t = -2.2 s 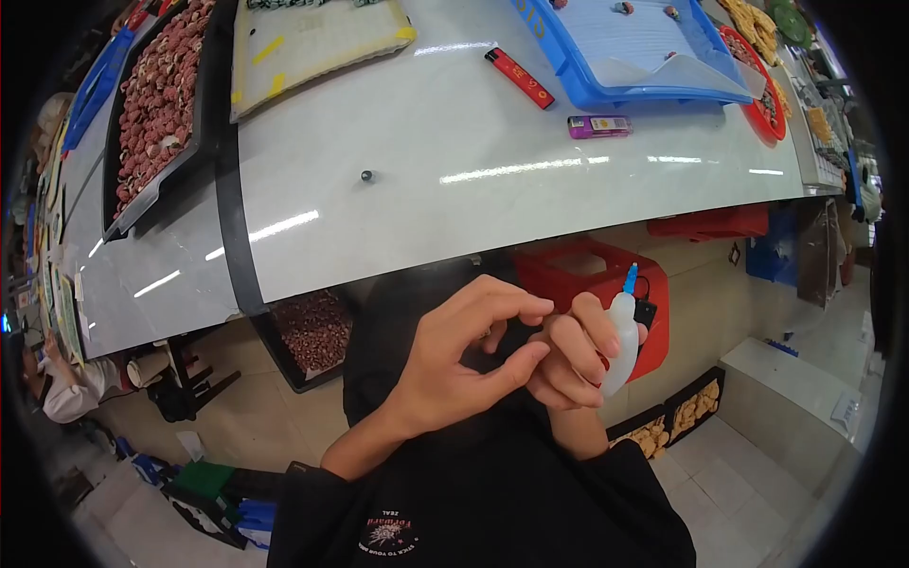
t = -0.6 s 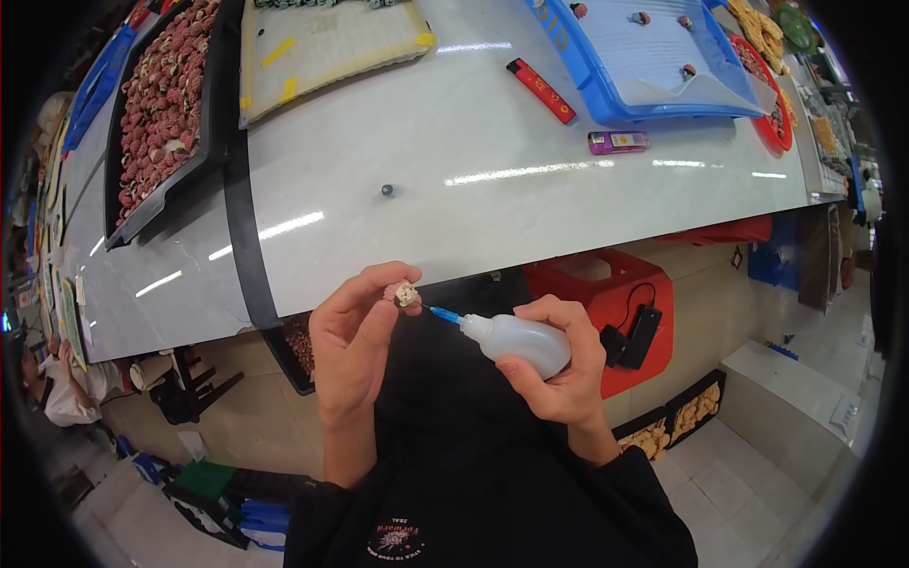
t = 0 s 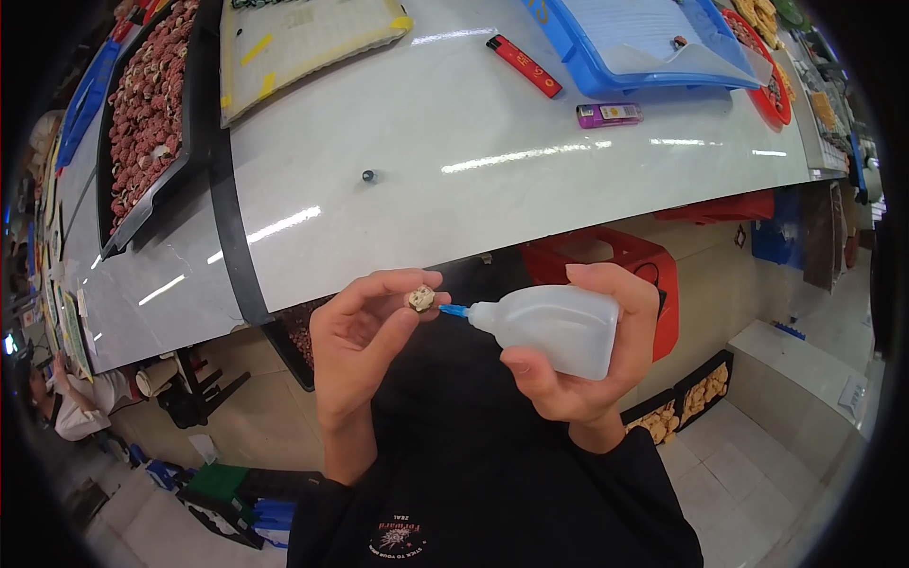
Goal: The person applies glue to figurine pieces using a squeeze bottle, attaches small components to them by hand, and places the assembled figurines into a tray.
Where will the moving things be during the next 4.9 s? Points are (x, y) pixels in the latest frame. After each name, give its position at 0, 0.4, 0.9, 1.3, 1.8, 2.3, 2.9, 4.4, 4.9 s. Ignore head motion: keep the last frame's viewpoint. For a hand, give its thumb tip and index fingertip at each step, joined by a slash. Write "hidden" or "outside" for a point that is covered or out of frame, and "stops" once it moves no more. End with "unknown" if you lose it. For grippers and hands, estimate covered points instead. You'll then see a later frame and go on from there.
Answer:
translucent glue squeeze bottle with blue nozzle: (551, 328) (562, 345) (563, 353) (567, 354) (597, 287) (519, 150) (534, 163) stops
pink and cream figurine head: (422, 300) (425, 302) (424, 306) (423, 306) (415, 292) (355, 257) (331, 244) (374, 337) (370, 337)
small green figurine body: (368, 176) (368, 176) (368, 176) (368, 176) (368, 176) (368, 176) (368, 176) (368, 339) (371, 342)
left hand: (412, 312)/(416, 276) (411, 316)/(421, 277) (412, 319)/(421, 280) (412, 320)/(419, 283) (401, 305)/(410, 269) (347, 274)/(350, 239) (326, 256)/(329, 227) (379, 357)/(366, 330) (375, 360)/(365, 320)
right hand: (497, 350)/(578, 275) (505, 354)/(588, 289) (506, 359)/(589, 296) (511, 360)/(593, 301) (581, 303)/(629, 241) (512, 164)/(545, 139) (535, 227)/(568, 219) (394, 342)/(386, 334) (394, 350)/(396, 342)

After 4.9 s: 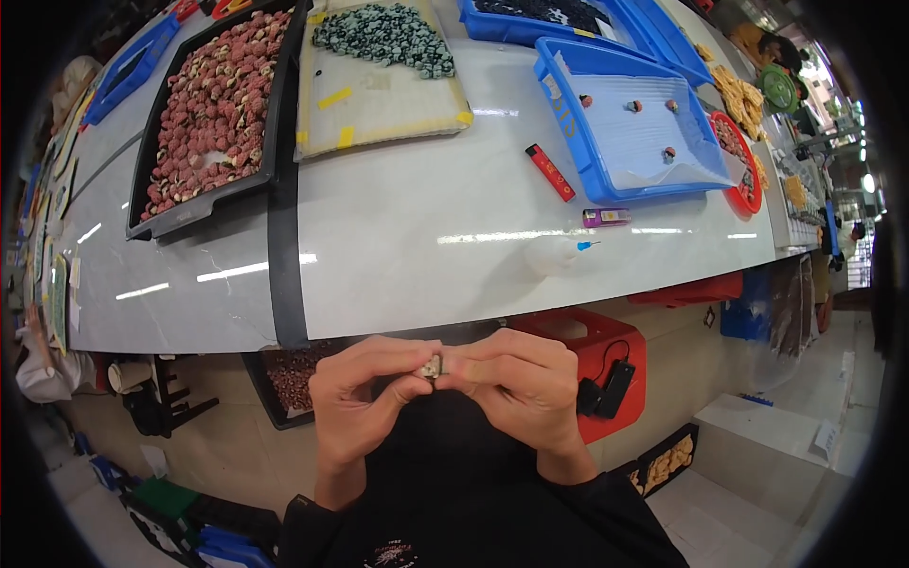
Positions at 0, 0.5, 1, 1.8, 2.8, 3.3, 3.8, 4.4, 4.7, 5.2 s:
translucent glue squeeze bottle with blue nozzle: (551, 254) (551, 254) (551, 254) (551, 254) (551, 254) (551, 254) (593, 274) (571, 361) (548, 334) (546, 331)
pink and cream figurine head: (430, 366) (477, 360) (664, 128) hidden hidden hidden hidden hidden hidden hidden
small green figurine body: (443, 366) (500, 370) hidden hidden hidden hidden hidden hidden hidden hidden
red lighter: (550, 172) (550, 172) (550, 172) (550, 172) (630, 174) (622, 275) (633, 289) hidden hidden hidden
left hand: (433, 384)/(426, 353) (467, 372)/(472, 317) outside (562, 558)/(615, 492) (560, 526)/(605, 475) (618, 479)/(652, 437) (619, 488)/(651, 457) (563, 379)/(568, 355) (547, 346)/(541, 328) (540, 340)/(535, 324)
right hand: (448, 378)/(458, 369) (484, 383)/(502, 360) (658, 132)/(666, 135) (560, 159)/(565, 141) (621, 181)/(623, 178) (585, 278)/(604, 255) (591, 284)/(621, 285) (563, 374)/(585, 372) (579, 346)/(571, 362) (577, 337)/(576, 354)

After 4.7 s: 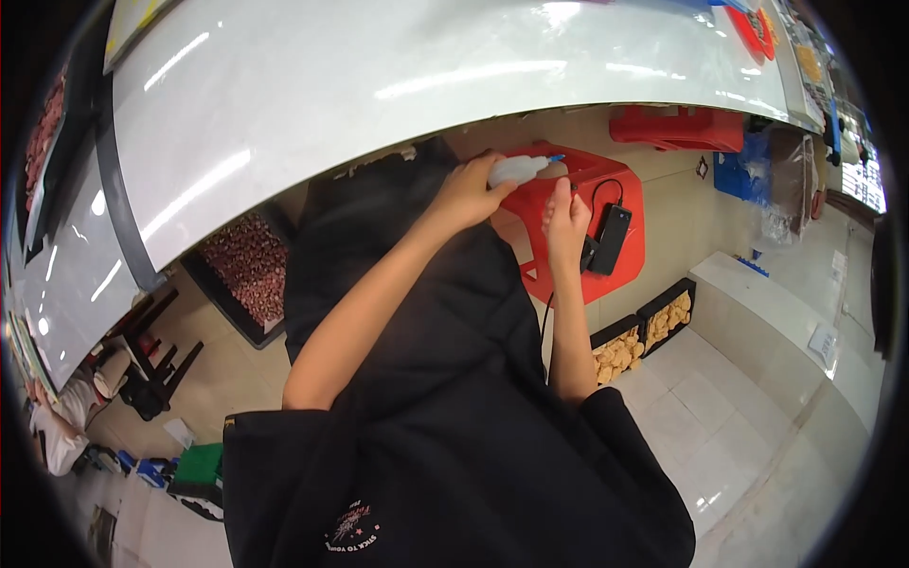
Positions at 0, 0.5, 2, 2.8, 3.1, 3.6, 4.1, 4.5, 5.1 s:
right hand: (558, 187)/(550, 208) (555, 176)/(556, 197) (499, 227)/(500, 244) (498, 224)/(498, 249) (498, 226)/(501, 248) (498, 226)/(498, 246) (499, 226)/(499, 249) (517, 212)/(514, 237) (575, 225)/(573, 226)

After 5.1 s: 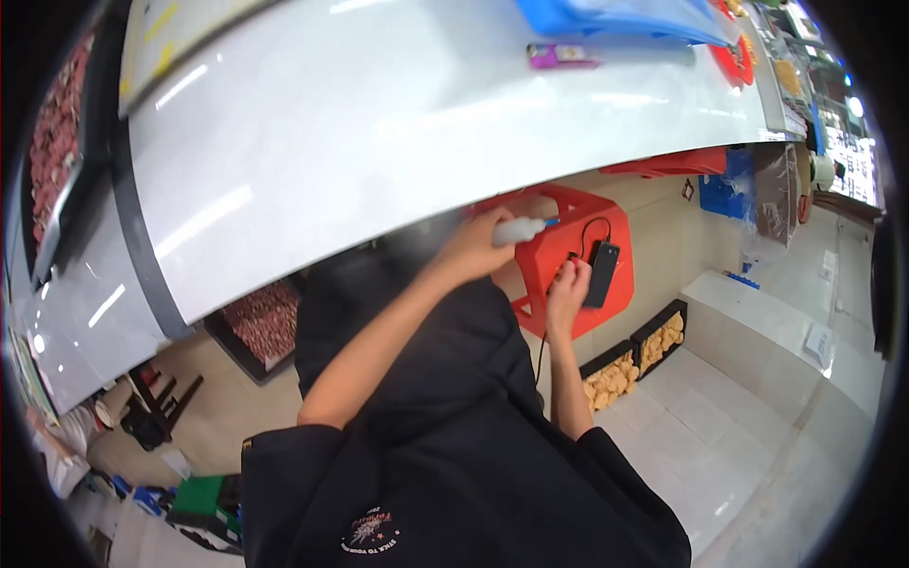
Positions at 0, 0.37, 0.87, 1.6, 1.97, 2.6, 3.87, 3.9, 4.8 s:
translucent glue squeeze bottle with blue nozzle: (517, 231) (475, 277) (339, 198) (471, 96) (480, 96) (487, 74) (497, 147) (494, 161) (439, 291)
red lighter: (571, 264) (638, 217) (558, 67) (601, 59) stops
pink and cream figurine head: hidden hidden hidden hidden hidden hidden (228, 202) (228, 209) (270, 242)
left hand: (511, 246)/(510, 224) (473, 303)/(476, 265) (373, 236)/(363, 184) (88, 154)/(86, 149) unknown
right hand: (569, 264)/(567, 265) (614, 210)/(624, 191) (490, 196)/(502, 119) (462, 115)/(472, 80) (466, 121)/(474, 86) (470, 102)/(480, 65) (475, 174)/(482, 124) (473, 188)/(479, 135) (415, 317)/(420, 247)

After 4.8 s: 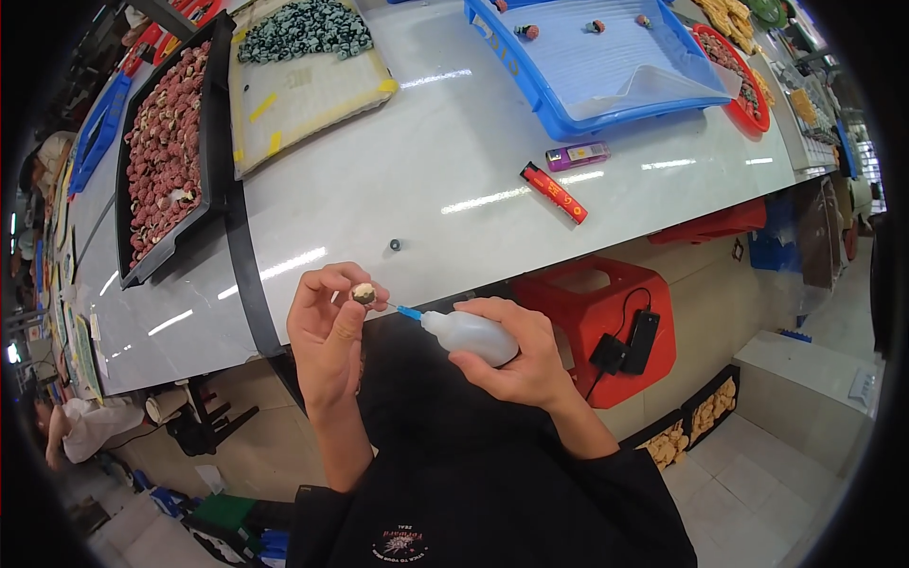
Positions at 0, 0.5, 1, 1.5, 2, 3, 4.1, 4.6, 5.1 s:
translucent glue squeeze bottle with blue nozzle: (472, 337) (480, 336) (518, 326) (501, 361) (502, 331) (427, 182) stops
pink and cream figurine head: (364, 294) (376, 305) (394, 324) (387, 333) (374, 326) (362, 296) (393, 326) (411, 340) (414, 341)
small green figurine body: (395, 244) (395, 244) (395, 244) (395, 244) (395, 244) (395, 244) (403, 324) (418, 339) (422, 341)
left hand: (358, 304)/(345, 285) (382, 323)/(368, 292) (393, 342)/(386, 314) (387, 351)/(378, 324) (369, 341)/(363, 318) (359, 312)/(359, 282) (386, 343)/(391, 305) (408, 359)/(405, 326) (417, 361)/(410, 329)
right hand: (457, 356)/(462, 307) (466, 359)/(468, 308) (479, 344)/(507, 278) (455, 366)/(484, 309) (477, 354)/(504, 279) (432, 257)/(425, 225) (421, 331)/(412, 321) (428, 348)/(425, 340) (429, 350)/(430, 342)

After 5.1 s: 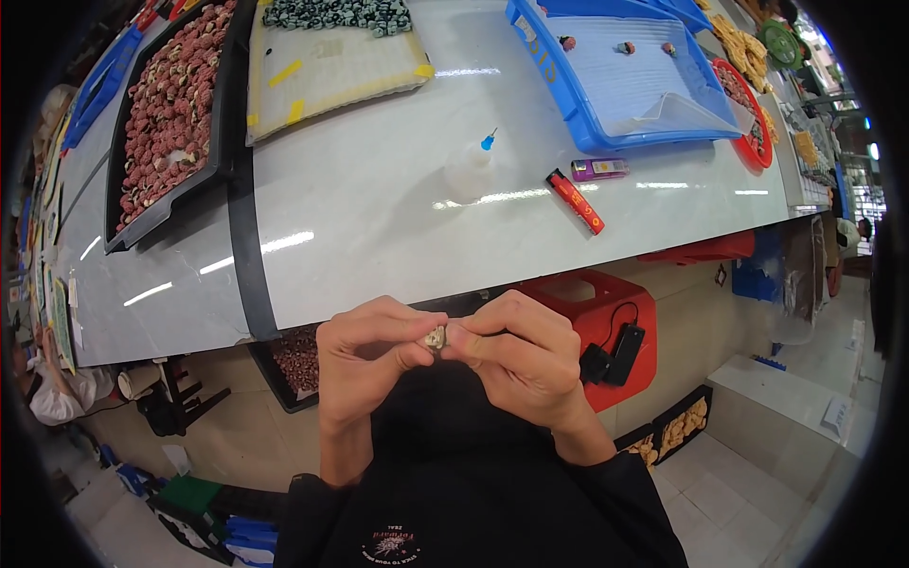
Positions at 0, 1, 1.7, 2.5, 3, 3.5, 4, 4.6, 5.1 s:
pink and cream figurine head: (433, 338) (439, 307) (615, 80) (638, 111) stops
small green figurine body: (446, 338) (456, 309) (627, 82) (631, 116) stops
pink and cream figurine head: hidden hidden hidden hidden (165, 140) (155, 141) (164, 110) hidden hidden
left hand: (435, 358)/(432, 325) (437, 325)/(432, 276) (190, 152)/(178, 152) (204, 143)/(197, 124) (181, 128)/(173, 121) (172, 126)/(167, 124) (155, 108)/(170, 88) (280, 59)/(282, 55) (351, 39)/(344, 36)
right hand: (449, 348)/(456, 340) (465, 321)/(466, 302) (634, 96)/(642, 85) (468, 203)/(494, 160) (464, 193)/(487, 166) (466, 201)/(487, 162) stops

